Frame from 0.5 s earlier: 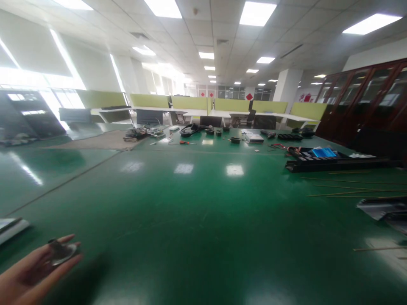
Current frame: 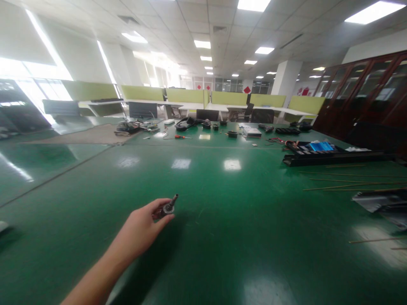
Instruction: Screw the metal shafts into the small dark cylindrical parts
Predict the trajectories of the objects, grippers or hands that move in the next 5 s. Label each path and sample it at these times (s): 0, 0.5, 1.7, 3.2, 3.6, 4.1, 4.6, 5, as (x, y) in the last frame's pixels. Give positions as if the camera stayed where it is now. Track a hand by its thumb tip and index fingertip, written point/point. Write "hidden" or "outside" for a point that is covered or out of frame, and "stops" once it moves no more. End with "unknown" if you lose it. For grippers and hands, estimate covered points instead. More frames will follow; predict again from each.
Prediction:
dark cylindrical part with metal shaft: (167, 208) (175, 213) (189, 218) stops
left hand: (172, 215)/(171, 202) (178, 217)/(182, 206) (188, 224)/(193, 215) (190, 223)/(194, 213) stops

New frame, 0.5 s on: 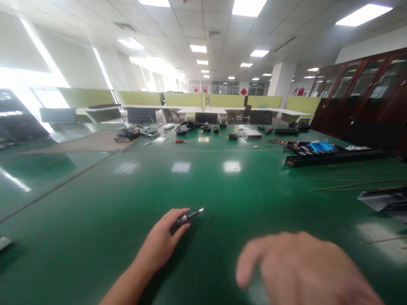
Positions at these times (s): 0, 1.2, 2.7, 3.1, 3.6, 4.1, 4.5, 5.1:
dark cylindrical part with metal shaft: (184, 219) (198, 224) (198, 224) stops
left hand: (187, 224)/(190, 212) (198, 231)/(202, 221) (199, 229)/(202, 219) (199, 229)/(202, 219) stops
right hand: (247, 284)/(241, 278) (207, 233)/(203, 226) (206, 228)/(204, 227) (206, 227)/(204, 227) (205, 225)/(204, 227) (205, 226)/(205, 227) (206, 224)/(206, 227) (206, 223)/(207, 223)

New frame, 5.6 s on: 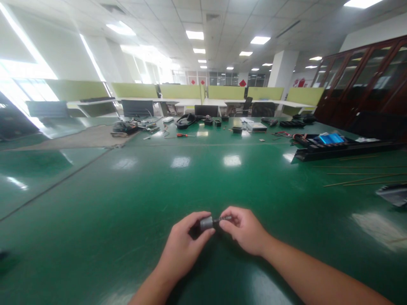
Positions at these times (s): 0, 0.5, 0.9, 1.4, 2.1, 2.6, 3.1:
dark cylindrical part with metal shaft: (207, 223) (207, 223) (205, 222) (204, 222) (203, 221) (203, 220) (198, 215)
left hand: (211, 228)/(212, 217) (210, 229)/(211, 217) (208, 228)/(209, 216) (208, 227)/(209, 215) (207, 226)/(207, 214) (206, 225)/(207, 214) (204, 219)/(200, 211)
right hand: (220, 224)/(220, 224) (220, 224)/(220, 224) (221, 223)/(221, 223) (221, 221)/(221, 221) (223, 218)/(224, 219) (225, 218)/(225, 218) (238, 200)/(236, 219)

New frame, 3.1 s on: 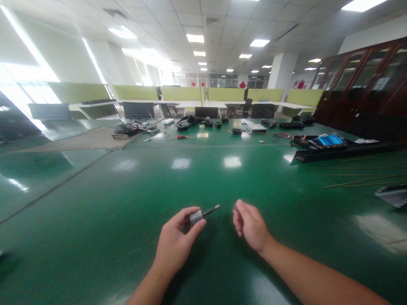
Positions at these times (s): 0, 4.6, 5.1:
right hand: (237, 201)/(236, 220) (215, 225)/(211, 235) (213, 232)/(210, 236)

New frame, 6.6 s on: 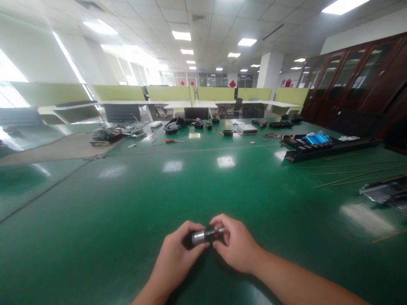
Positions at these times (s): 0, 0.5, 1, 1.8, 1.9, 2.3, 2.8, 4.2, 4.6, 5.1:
left hand: (205, 241)/(204, 234) (206, 243)/(206, 237) (207, 243)/(206, 237) (208, 246)/(208, 240) stops
right hand: (219, 244)/(212, 228) (219, 243)/(211, 230) (217, 243)/(210, 237) (216, 246)/(213, 242) (215, 245)/(213, 242) (215, 244)/(214, 243) stops

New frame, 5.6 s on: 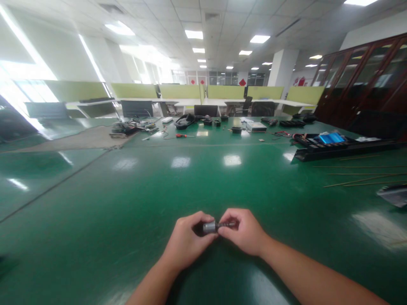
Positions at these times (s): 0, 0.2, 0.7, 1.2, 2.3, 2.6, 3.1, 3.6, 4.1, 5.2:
dark cylindrical part with metal shaft: (211, 227) (211, 227) (211, 227) (210, 226) (208, 224) (208, 224) (206, 221) stops
left hand: (215, 233)/(215, 226) (215, 233)/(214, 226) (215, 232)/(214, 225) (214, 232)/(213, 225) (213, 230)/(212, 223) (213, 230)/(211, 222) (211, 227)/(209, 219) (211, 226)/(208, 217) stops
right hand: (221, 230)/(221, 229) (221, 230)/(221, 229) (221, 230)/(221, 229) (221, 230)/(222, 228) (222, 228)/(223, 227) (222, 227)/(224, 226) (223, 223)/(225, 224) (224, 221)/(227, 222) stops

